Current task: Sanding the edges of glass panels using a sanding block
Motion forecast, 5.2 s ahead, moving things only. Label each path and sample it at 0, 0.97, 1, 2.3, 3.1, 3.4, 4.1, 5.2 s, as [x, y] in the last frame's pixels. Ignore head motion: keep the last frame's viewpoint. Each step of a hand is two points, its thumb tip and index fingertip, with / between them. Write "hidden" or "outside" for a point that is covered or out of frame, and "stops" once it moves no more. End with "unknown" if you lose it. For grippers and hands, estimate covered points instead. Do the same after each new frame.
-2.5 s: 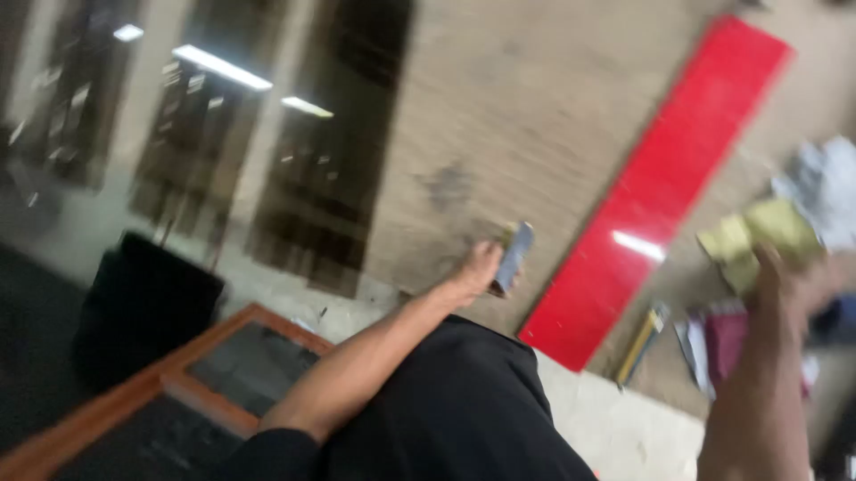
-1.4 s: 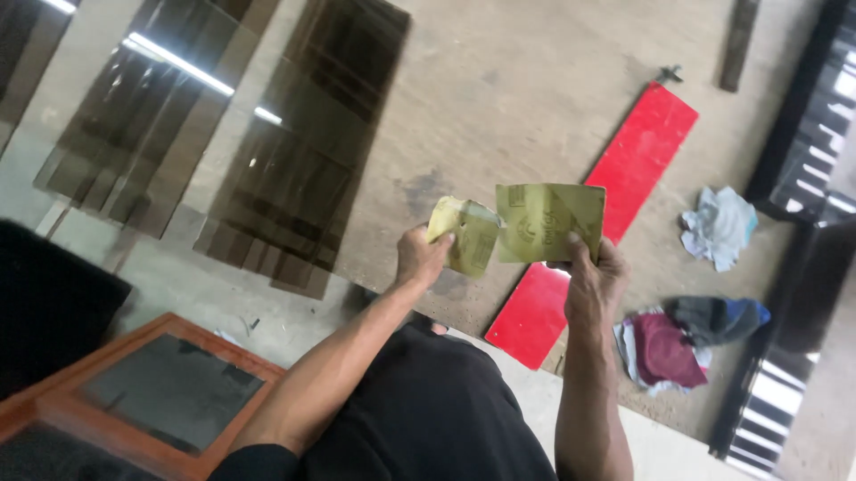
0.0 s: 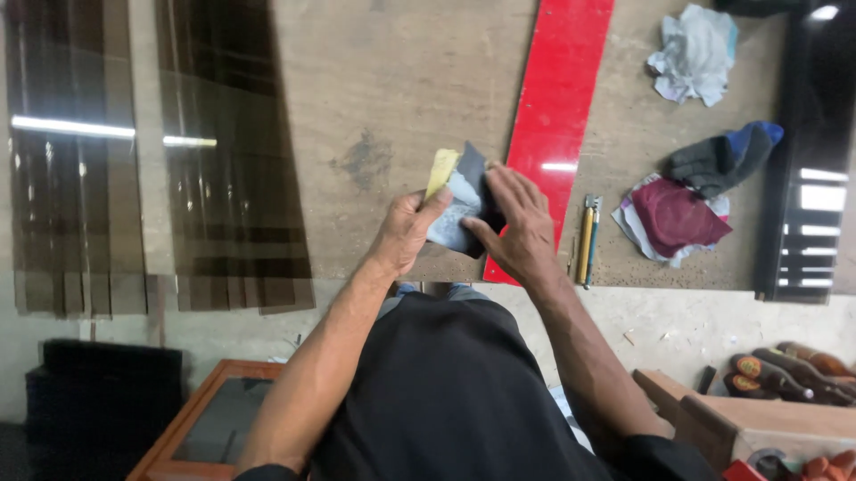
folded grey sandpaper pad: [455, 203] [468, 196] [468, 194] [475, 210] [388, 275] [369, 253] [366, 231] [194, 192]
yellow-backed sandpaper sheet: [479, 184] [512, 191] [514, 191] hidden hidden hidden hidden hidden
tinted glass strip: hidden hidden hidden hidden hidden [239, 170] [253, 193] [214, 212]
left hand: [449, 189]/[444, 216] [471, 209]/[445, 192] [468, 205]/[441, 192] [458, 207]/[456, 216] [345, 275]/[335, 278] [286, 289]/[304, 301] [271, 325]/[284, 325] [98, 340]/[110, 323]
right hand: [463, 221]/[490, 173] [529, 194]/[499, 192] [534, 191]/[502, 188] [490, 198]/[476, 203] [385, 270]/[384, 267] [361, 251]/[364, 249] [382, 235]/[371, 234] [229, 200]/[182, 186]

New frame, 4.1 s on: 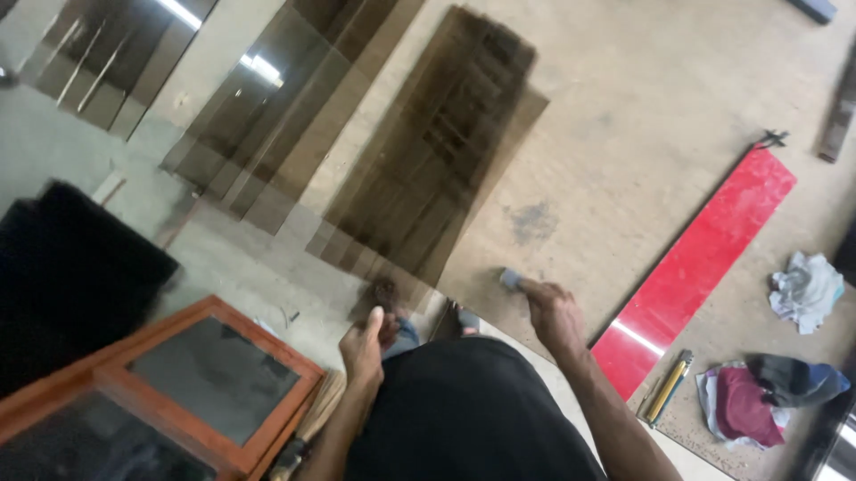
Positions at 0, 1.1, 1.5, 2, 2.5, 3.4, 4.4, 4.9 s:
folded grey sandpaper pad: [514, 281] [509, 198] [507, 159] [605, 137] [571, 156] [353, 213] [546, 195] [620, 177]
tinted glass strip: [455, 200] [521, 223] [513, 216] [509, 210] [490, 215] [486, 200] [531, 209] [565, 193]
left hand: [380, 310]/[383, 315] [396, 272]/[398, 260] [379, 257]/[383, 248] [386, 247]/[387, 240] [390, 241]/[387, 232] [358, 236]/[355, 223] [410, 240]/[412, 218] [428, 218]/[428, 205]
right hand: [528, 292]/[517, 285] [523, 217]/[507, 189] [553, 175]/[547, 147] [597, 152]/[596, 127] [562, 179]/[554, 145] [353, 272]/[333, 218] [555, 206]/[519, 197] [629, 200]/[621, 174]

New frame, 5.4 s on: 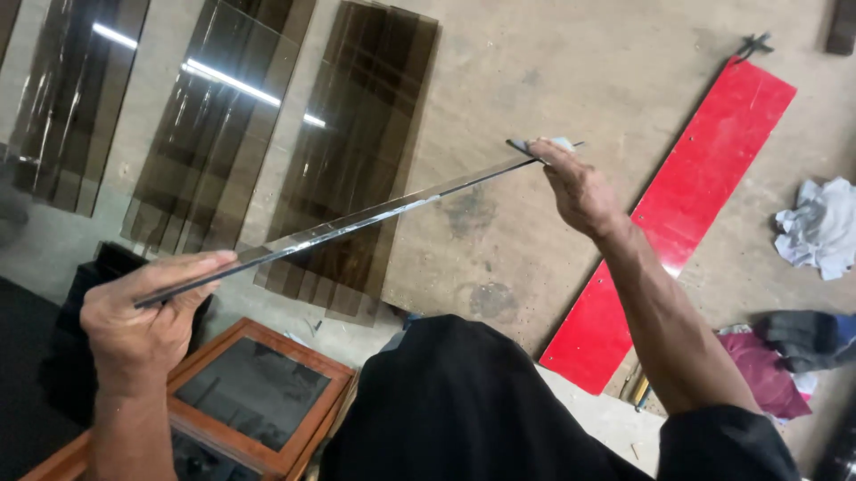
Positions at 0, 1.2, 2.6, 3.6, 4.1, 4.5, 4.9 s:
folded grey sandpaper pad: [539, 150] [167, 282] [550, 89] [378, 131] [605, 150] [560, 227] [575, 187]
tinted glass strip: [395, 208] [305, 239] [360, 185] [350, 185] [372, 129] [563, 39] [384, 100]
left hand: [229, 275]/[219, 259] [189, 286]/[199, 249] [187, 226]/[197, 223] [181, 222]/[189, 218] [152, 120]/outside outside [272, 37]/[240, 79]
right hand: [570, 157]/[552, 140] [275, 295]/[158, 275] [562, 129]/[547, 87] [352, 135]/[331, 126] [631, 154]/[621, 171] [575, 219]/[569, 211] [589, 186]/[579, 206]

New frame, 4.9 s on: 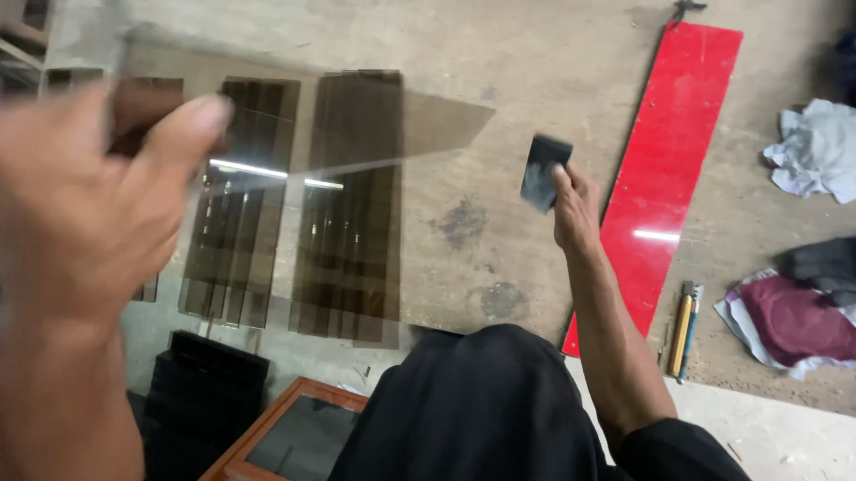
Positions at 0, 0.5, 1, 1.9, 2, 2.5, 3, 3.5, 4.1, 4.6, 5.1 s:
folded grey sandpaper pad: [546, 171] [232, 218] [446, 125] [148, 330] [253, 258] [177, 344] [223, 323] [349, 259] [488, 159] [314, 246] [252, 283]
tinted glass strip: [314, 123] [312, 222] [299, 233] [278, 281] [249, 298] [247, 304] [227, 325] [278, 283] [314, 256] [301, 260] [248, 299]
left hand: [222, 97]/[210, 131] [146, 282]/[153, 278] [147, 311]/[154, 306] [205, 338]/[215, 337] [190, 344]/[204, 339] [199, 351]/[208, 345] [187, 359]/[191, 352] [181, 346]/[183, 335] [165, 356]/[184, 323] [182, 342]/[174, 323] [175, 341]/[182, 336]
right hand: [557, 167]/[555, 187] [255, 239]/[209, 224] [448, 141]/[440, 119] [167, 359]/[135, 341] [288, 301]/[239, 264] [186, 366]/[155, 349] [230, 344]/[202, 333] [371, 257]/[356, 247] [499, 171]/[492, 169] [333, 251]/[318, 243] [257, 307]/[227, 294]

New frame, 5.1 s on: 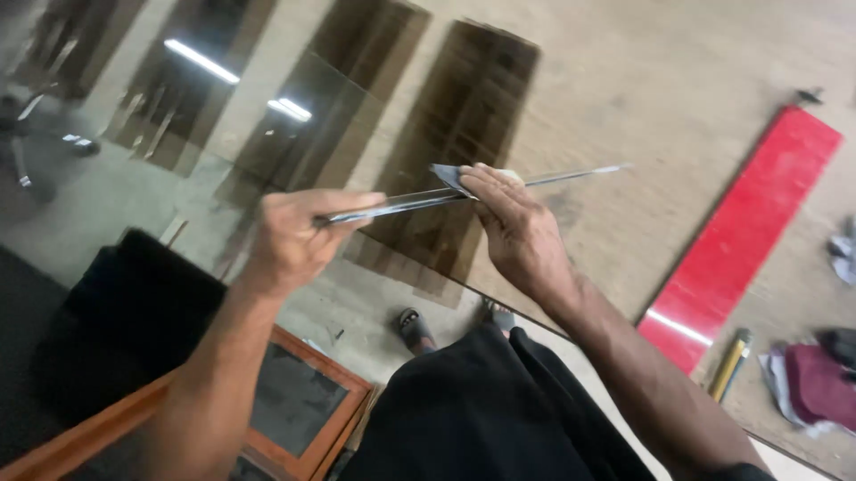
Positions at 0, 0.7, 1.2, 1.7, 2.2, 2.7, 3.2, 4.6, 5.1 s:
folded grey sandpaper pad: [471, 179] [612, 167] [644, 132] [214, 143] [352, 114] [664, 125] [679, 262] [619, 270] [624, 204]
tinted glass strip: [468, 192] [454, 191] [447, 164] [427, 151] [448, 156] [432, 172] [544, 163] [585, 195] [585, 195]
tinted glass strip: hidden hidden hidden hidden hidden hidden hidden [477, 183] [455, 187]
left hand: [370, 212]/[370, 211] [365, 215]/[368, 192] [347, 165]/[348, 157] [269, 171]/[222, 115] [330, 161]/[328, 167] [315, 178]/[323, 179] [470, 225]/[469, 224] [422, 294]/[423, 301] [379, 273]/[379, 278]
right hand: [464, 206]/[433, 182] [598, 180]/[585, 160] [649, 144]/[645, 139] [309, 158]/[305, 116] [377, 146]/[363, 108] [668, 139]/[662, 125] [701, 272]/[692, 262] [620, 271]/[622, 265] [630, 216]/[630, 220]

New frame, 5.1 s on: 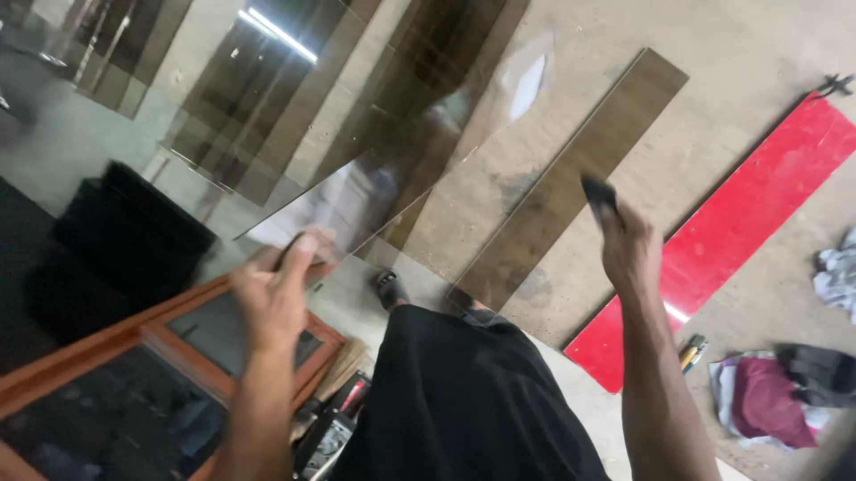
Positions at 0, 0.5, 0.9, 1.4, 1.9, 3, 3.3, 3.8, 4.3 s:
folded grey sandpaper pad: [601, 199] [387, 100] [473, 53] [465, 52] [147, 202] [289, 194] [276, 211] [439, 143] [558, 95]
tinted glass strip: [408, 160] [396, 151] [380, 128] [347, 137] [312, 168] [321, 191] [355, 184] [382, 172] [413, 166]
left hand: [310, 247]/[314, 251] [251, 223]/[255, 216] [219, 191]/[223, 172] [218, 192]/[221, 183] [232, 221]/[243, 219] [222, 235]/[228, 233] [232, 238]/[239, 227] [237, 236]/[249, 217] [250, 246]/[260, 217]
right hand: [604, 214]/[604, 217] [390, 131]/[373, 104] [489, 75]/[452, 58] [461, 79]/[451, 42] [223, 211]/[179, 162] [289, 233]/[262, 202] [275, 245]/[246, 216] [454, 154]/[434, 135] [551, 112]/[543, 88]

